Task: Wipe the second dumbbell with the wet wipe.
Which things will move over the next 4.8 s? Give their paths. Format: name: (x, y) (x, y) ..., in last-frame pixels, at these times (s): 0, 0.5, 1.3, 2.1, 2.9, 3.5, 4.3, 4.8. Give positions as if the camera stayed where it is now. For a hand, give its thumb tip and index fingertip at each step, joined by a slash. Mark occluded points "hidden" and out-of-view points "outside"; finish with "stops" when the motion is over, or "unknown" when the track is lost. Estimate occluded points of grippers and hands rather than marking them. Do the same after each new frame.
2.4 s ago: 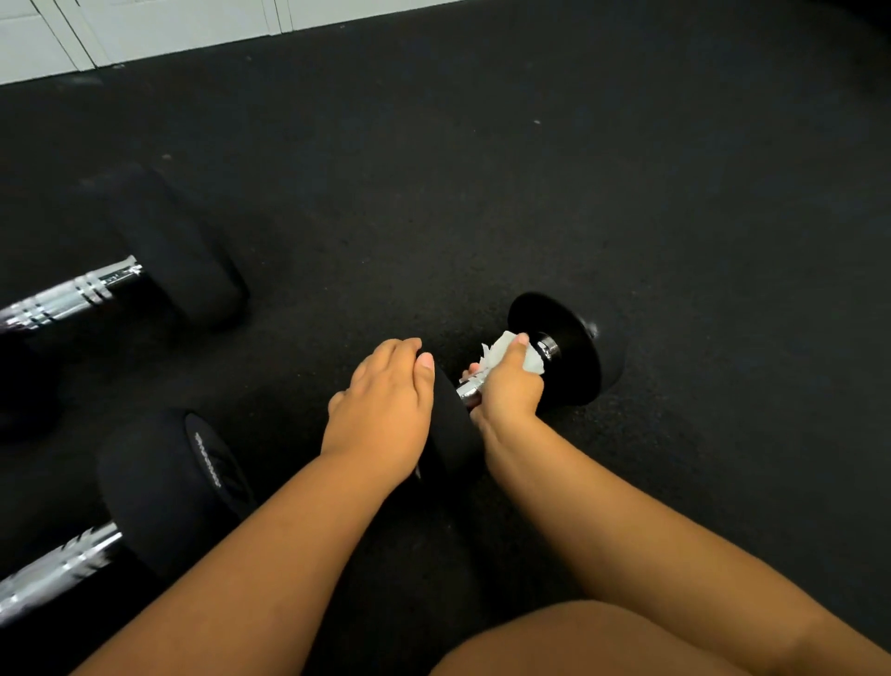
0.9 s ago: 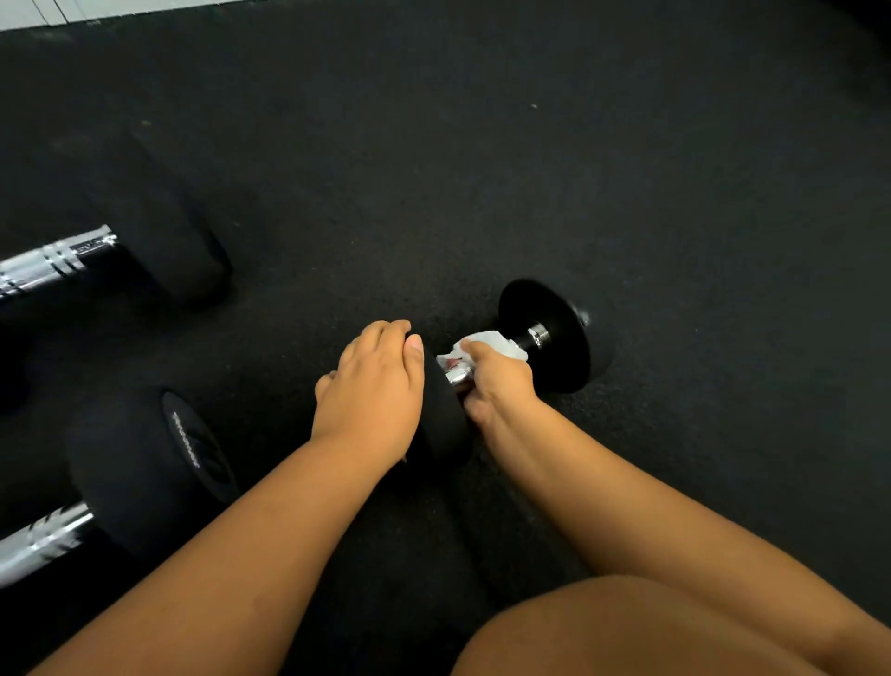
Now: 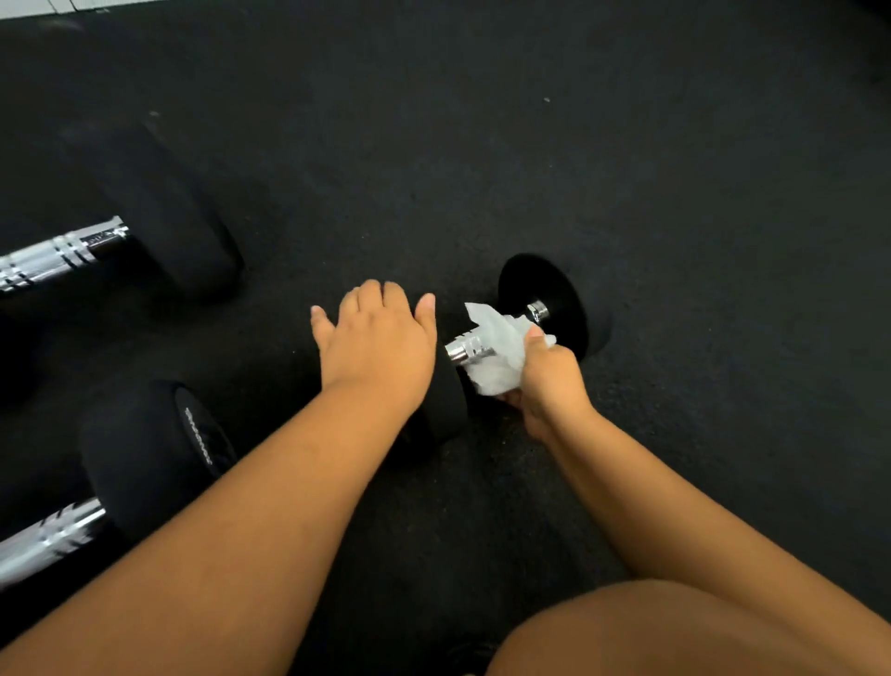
white wet wipe: (497, 348) (460, 349) (445, 348) (475, 381) (488, 397) (552, 409) (513, 329) (511, 328)
black dumbbell with chrome handle: (486, 339) (481, 334) (477, 336) (490, 358) (505, 387) (486, 341) stops
left hand: (421, 299)/(390, 299) (407, 286)/(383, 295) (391, 279)/(377, 291) (430, 334)/(406, 330) (495, 426)/(402, 340) (424, 313)/(386, 292) (436, 329)/(398, 302) (428, 325)/(395, 301)
right hand: (531, 323)/(506, 339) (471, 375)/(446, 330) (437, 351)/(429, 328) (455, 372)/(466, 385) (464, 403)/(458, 402) (530, 360)/(550, 385) (502, 307)/(505, 309) (506, 309)/(499, 313)

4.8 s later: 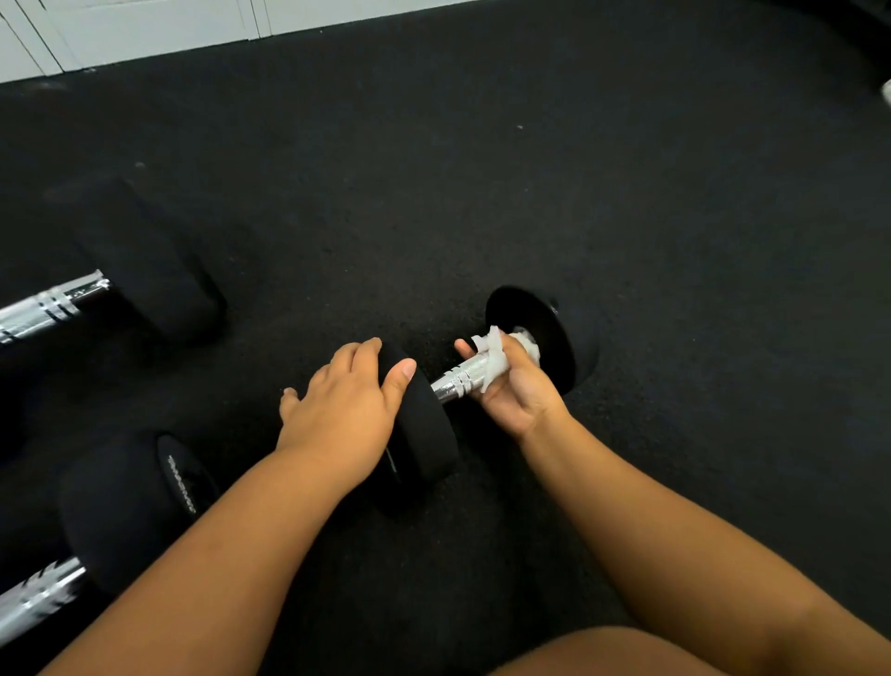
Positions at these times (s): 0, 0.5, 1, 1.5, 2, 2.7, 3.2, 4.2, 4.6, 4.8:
white wet wipe: (496, 353) (491, 349) (491, 336) (490, 355) (439, 352) (443, 392) (434, 387) (448, 391) (447, 403) (442, 383)
black dumbbell with chrome handle: (472, 374) (469, 370) (460, 364) (455, 344) (455, 342) (454, 345) (456, 347) (460, 351) (467, 363) (471, 364)
left hand: (408, 358)/(377, 334) (394, 344)/(366, 331) (379, 326)/(363, 334) (400, 333)/(357, 305) (397, 330)/(357, 305) (397, 334)/(358, 307) (399, 339)/(361, 308) (408, 353)/(366, 314) (429, 396)/(383, 331) (436, 407)/(389, 338)
right hand: (489, 334)/(483, 338) (483, 325)/(481, 332) (481, 326)/(477, 325) (482, 342)/(459, 344) (451, 379)/(425, 338) (405, 333)/(438, 353) (422, 359)/(429, 361) (408, 358)/(421, 366) (426, 372)/(443, 381) (418, 336)/(433, 351)

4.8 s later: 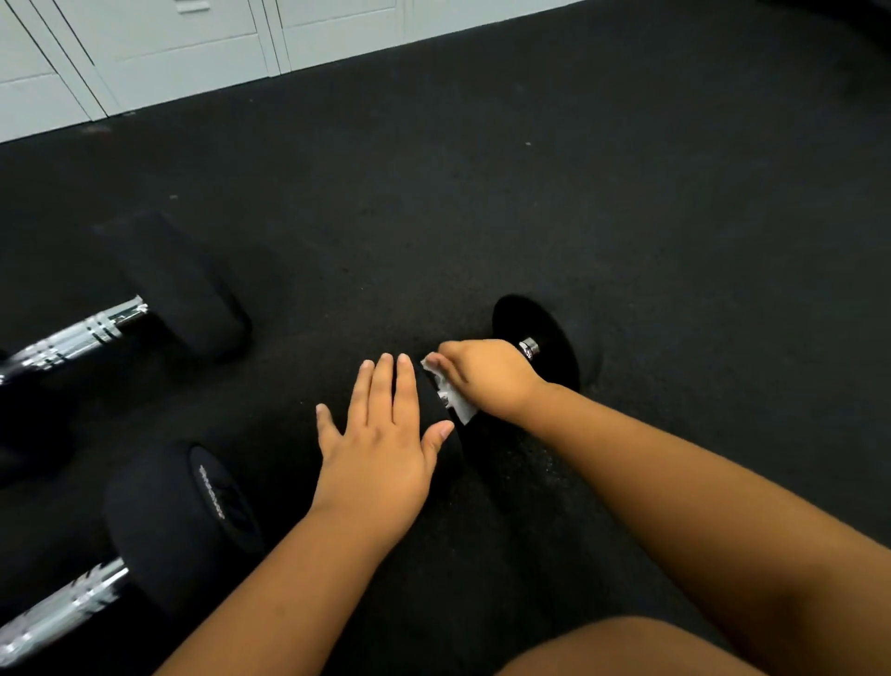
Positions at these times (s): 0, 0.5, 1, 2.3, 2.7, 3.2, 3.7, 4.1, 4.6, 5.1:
white wet wipe: (452, 394) (516, 426) (510, 364) (505, 354) (487, 349) (492, 353) (478, 354) (472, 356) (471, 361) (519, 382)
left hand: (445, 418)/(399, 353) (443, 413)/(398, 351) (443, 413)/(398, 351) (436, 398)/(391, 342) (435, 399)/(391, 343) (436, 402)/(391, 346) (432, 394)/(389, 340) (430, 390)/(388, 338) (439, 405)/(392, 346) (447, 420)/(402, 353)
right hand: (428, 350)/(444, 364) (556, 387)/(531, 408) (523, 366)/(516, 357) (525, 362)/(510, 351) (496, 330)/(487, 334) (499, 331)/(486, 344) (500, 327)/(486, 342) (483, 341)/(482, 345) (471, 350)/(478, 351) (551, 345)/(528, 364)

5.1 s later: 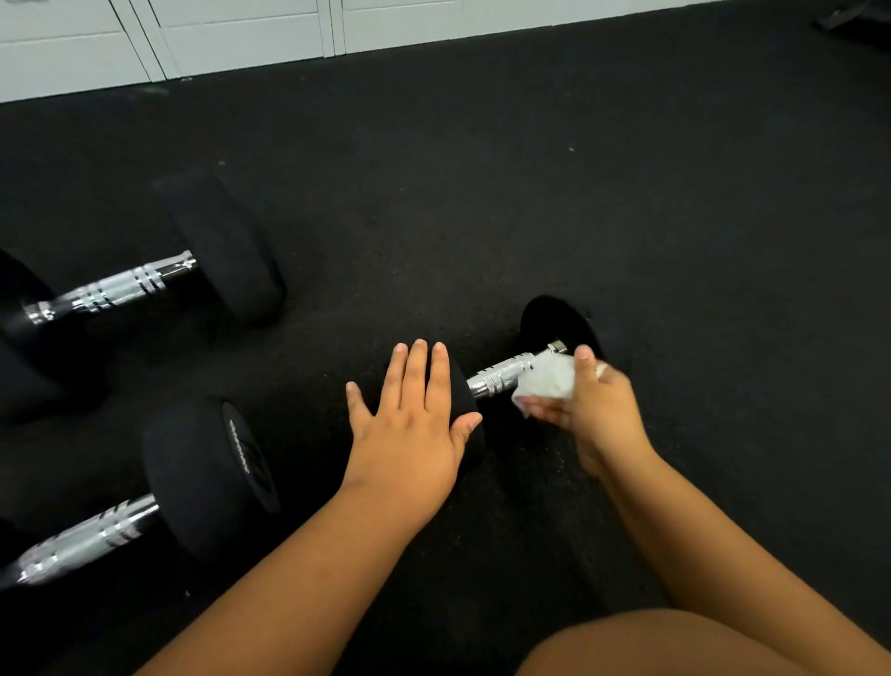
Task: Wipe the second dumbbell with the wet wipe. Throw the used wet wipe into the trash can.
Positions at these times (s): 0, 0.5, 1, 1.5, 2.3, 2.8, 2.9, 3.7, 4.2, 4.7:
white wet wipe: (544, 381) (498, 389) (499, 355) (487, 372) (528, 373) (538, 355) (550, 364) (233, 202) hidden hidden
black dumbbell with chrome handle: (504, 374) (507, 383) (511, 378) (509, 381) (509, 378) (509, 374) (508, 373) (457, 415) hidden hidden
left hand: (473, 407)/(436, 336) (484, 436)/(441, 375) (478, 433)/(435, 371) (475, 429)/(434, 363) (475, 410)/(431, 340) (472, 403)/(428, 334) (470, 400)/(428, 331) (182, 162)/(180, 142) unknown
right hand: (581, 348)/(556, 363) (519, 338)/(483, 350) (469, 392)/(469, 394) (489, 354)/(492, 372) (533, 394)/(523, 366) (538, 335)/(512, 346) (551, 347)/(522, 353) (182, 226)/(187, 157) unknown

